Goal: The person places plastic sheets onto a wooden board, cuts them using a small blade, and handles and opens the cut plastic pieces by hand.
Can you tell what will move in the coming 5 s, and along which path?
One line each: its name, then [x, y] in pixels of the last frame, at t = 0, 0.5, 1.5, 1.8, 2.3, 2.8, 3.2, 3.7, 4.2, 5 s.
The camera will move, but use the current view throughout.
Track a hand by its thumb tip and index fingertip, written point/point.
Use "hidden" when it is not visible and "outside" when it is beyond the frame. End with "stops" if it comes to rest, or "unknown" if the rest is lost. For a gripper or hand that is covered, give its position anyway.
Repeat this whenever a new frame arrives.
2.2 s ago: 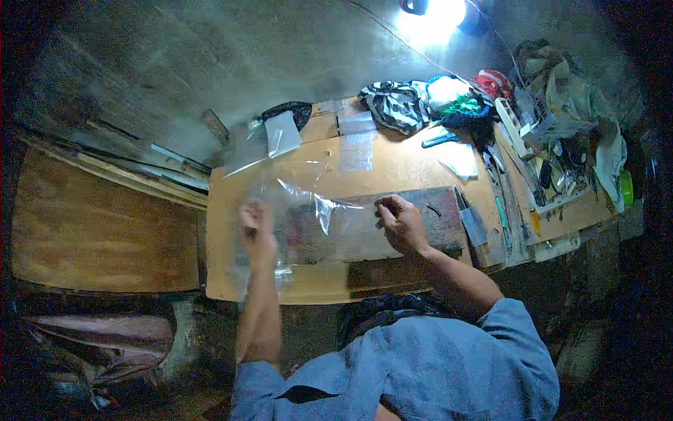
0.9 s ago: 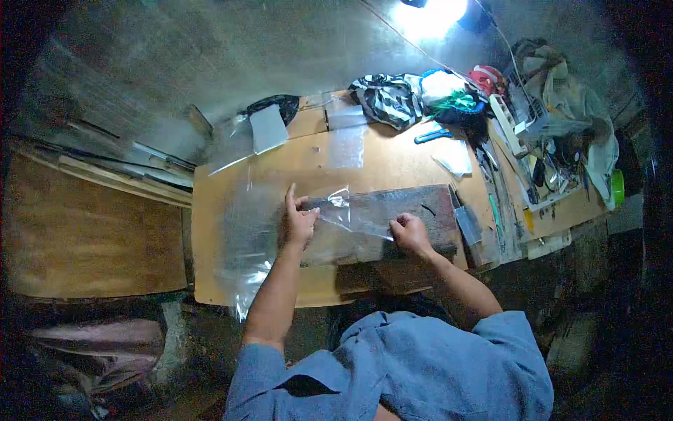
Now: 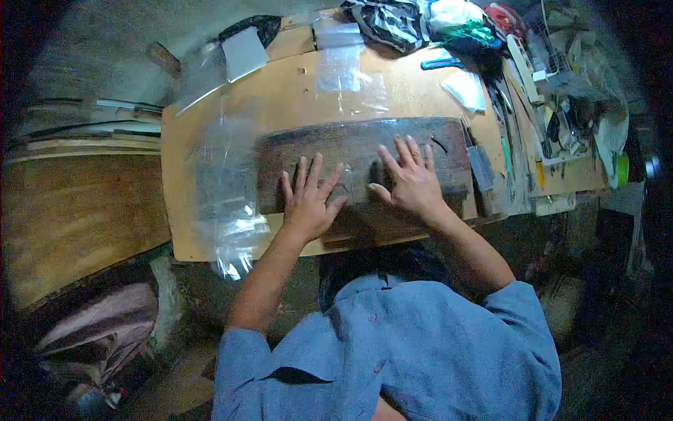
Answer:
large clear plastic sheet: [355, 153] [355, 143] [369, 148] stops
stack of small plastic pieces: [481, 167] [481, 167] [481, 167] [481, 167] [483, 167] [457, 221] [421, 235] [429, 227] [424, 223] [427, 221]
left hand: [342, 199]/[339, 164] [343, 169]/[332, 135] [320, 214]/[298, 182] [343, 228]/[321, 194] [365, 234]/[346, 200] [439, 226]/[440, 217] [417, 220]/[412, 230] [422, 214]/[415, 228] [414, 209]/[409, 221] [418, 210]/[414, 222]
right hand: [373, 186]/[384, 146] [364, 154]/[369, 121] [465, 182]/[469, 168] [491, 168]/[499, 165] [489, 159]/[493, 159] [468, 208]/[462, 199] [434, 223]/[428, 225] [443, 220]/[438, 219] [476, 183]/[472, 184] [485, 177]/[488, 169]

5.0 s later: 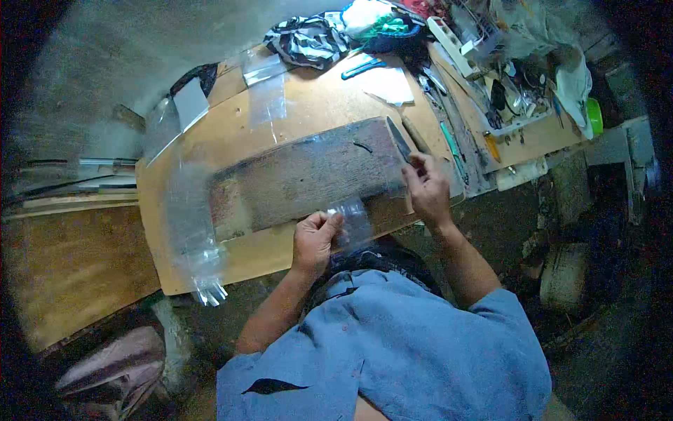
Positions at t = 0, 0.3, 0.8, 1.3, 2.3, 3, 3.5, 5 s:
stack of small plastic pieces: [350, 222] [356, 225] [355, 223] [356, 222] [393, 182] [391, 176] stops
single small clear plastic piece: hidden hidden hidden [377, 214] [444, 198] [378, 214] [320, 241] [301, 214]
left hand: [337, 213]/[338, 225] [345, 213]/[350, 221] [345, 215]/[349, 216] [338, 209]/[343, 212] [387, 169]/[379, 165] [372, 217]/[374, 211] [307, 239]/[312, 241] [311, 250]/[295, 222]
right hand: [405, 165]/[410, 156] [365, 220]/[359, 215] [365, 217]/[364, 216] [381, 201]/[380, 204] [450, 184]/[447, 184] [384, 221]/[381, 222] [331, 249]/[332, 249] [312, 230]/[314, 225]

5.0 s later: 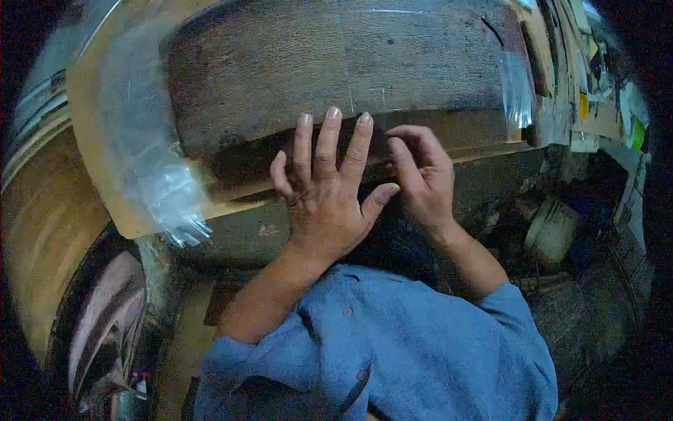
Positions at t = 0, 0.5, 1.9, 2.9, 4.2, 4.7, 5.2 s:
large clear plastic sheet: [352, 58] [352, 58] [352, 58] [352, 58] [351, 36] [316, 79] [282, 150]
small thin black blade: [492, 29] [492, 29] [483, 4] [365, 99] [491, 4] stops
left hand: [390, 183]/[367, 123] [397, 178]/[370, 115] [389, 181]/[369, 117] [389, 176]/[365, 116] [301, 136]/[328, 136] [252, 188]/[310, 169] [203, 281]/[251, 275]
right hand: [391, 142]/[391, 131] [412, 143]/[421, 91] [500, 16]/[498, 7] [395, 118]/[384, 96] [370, 131]/[365, 145] [409, 184]/[372, 194] [423, 232]/[412, 229]

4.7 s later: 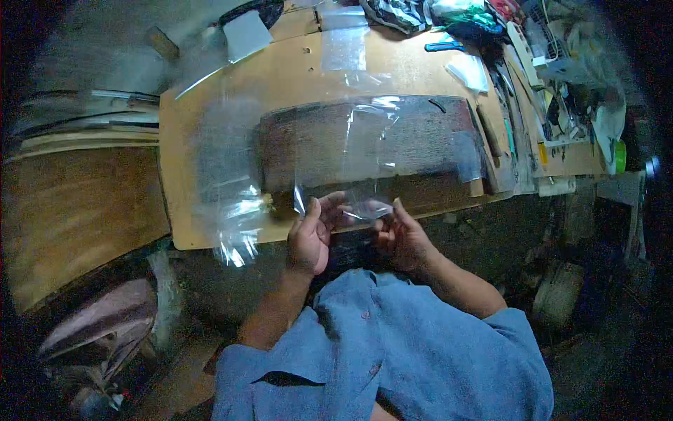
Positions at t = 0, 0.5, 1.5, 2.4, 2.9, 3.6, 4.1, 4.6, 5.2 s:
large clear plastic sheet: [347, 153] [336, 171] [361, 192] [343, 172] [230, 179] [232, 184] [232, 181] [231, 167] [231, 164]
left hand: [313, 198]/[340, 196] [278, 235]/[304, 239] [358, 269]/[353, 272] [286, 222]/[292, 234] [162, 236]/[165, 222] [197, 252]/[201, 245] [222, 238]/[190, 233] [247, 190]/[218, 177] [222, 177]/[196, 176]
right hand: [389, 206]/[371, 213] [394, 222]/[389, 224] [418, 241]/[413, 239] [408, 239]/[401, 233] [382, 244]/[380, 235] [366, 242]/[367, 228] [367, 230]/[366, 218] [375, 225]/[373, 212] [390, 137]/[393, 131]

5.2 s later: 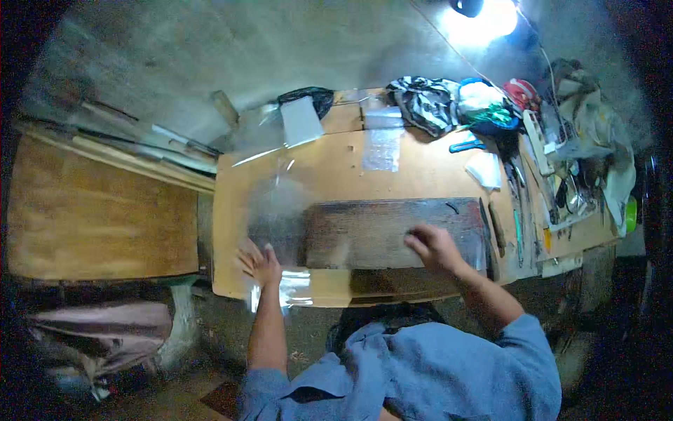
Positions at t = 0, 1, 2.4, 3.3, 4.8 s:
folded translucent plastic sheet: [382, 151] [372, 138] [319, 240] [333, 263] [340, 255]
left hand: [270, 246]/[247, 239] [312, 307]/[295, 295] [248, 296]/[251, 291] [320, 280]/[314, 264] [316, 259]/[321, 263]
right hand: [407, 241]/[410, 235] [379, 125]/[376, 129] [411, 168]/[408, 175] [358, 257]/[353, 263] [355, 253]/[351, 253]

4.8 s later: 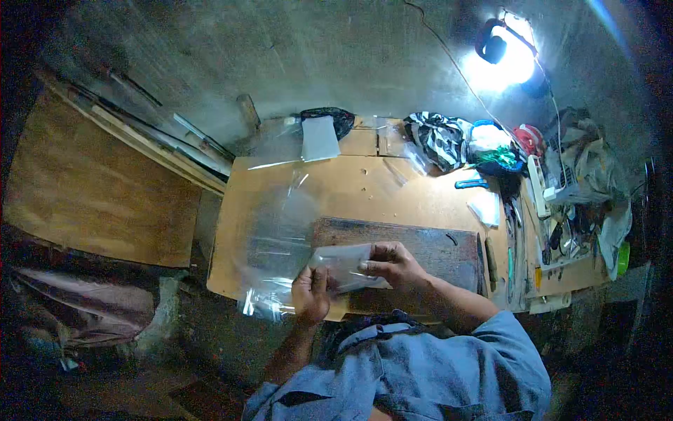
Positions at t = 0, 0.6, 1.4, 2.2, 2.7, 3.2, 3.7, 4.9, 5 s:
folded translucent plastic sheet: [345, 267] [310, 243] [360, 305] [387, 309] [398, 321] [399, 315] [398, 325] [383, 316] [384, 315]
left hand: [323, 267]/[326, 272] [246, 282]/[250, 275] [337, 319]/[340, 326] [368, 346]/[372, 351] [381, 315]/[382, 310] [383, 310]/[370, 298] [405, 333]/[397, 326] [332, 291]/[337, 297] [326, 291]/[331, 298]
right hand: [362, 265]/[357, 265] [406, 172]/[407, 181] [384, 279]/[362, 296] [420, 293]/[393, 293] [411, 320]/[405, 307] [415, 310]/[418, 308] [410, 326]/[409, 334] [405, 324]/[400, 315] [414, 312]/[410, 310]

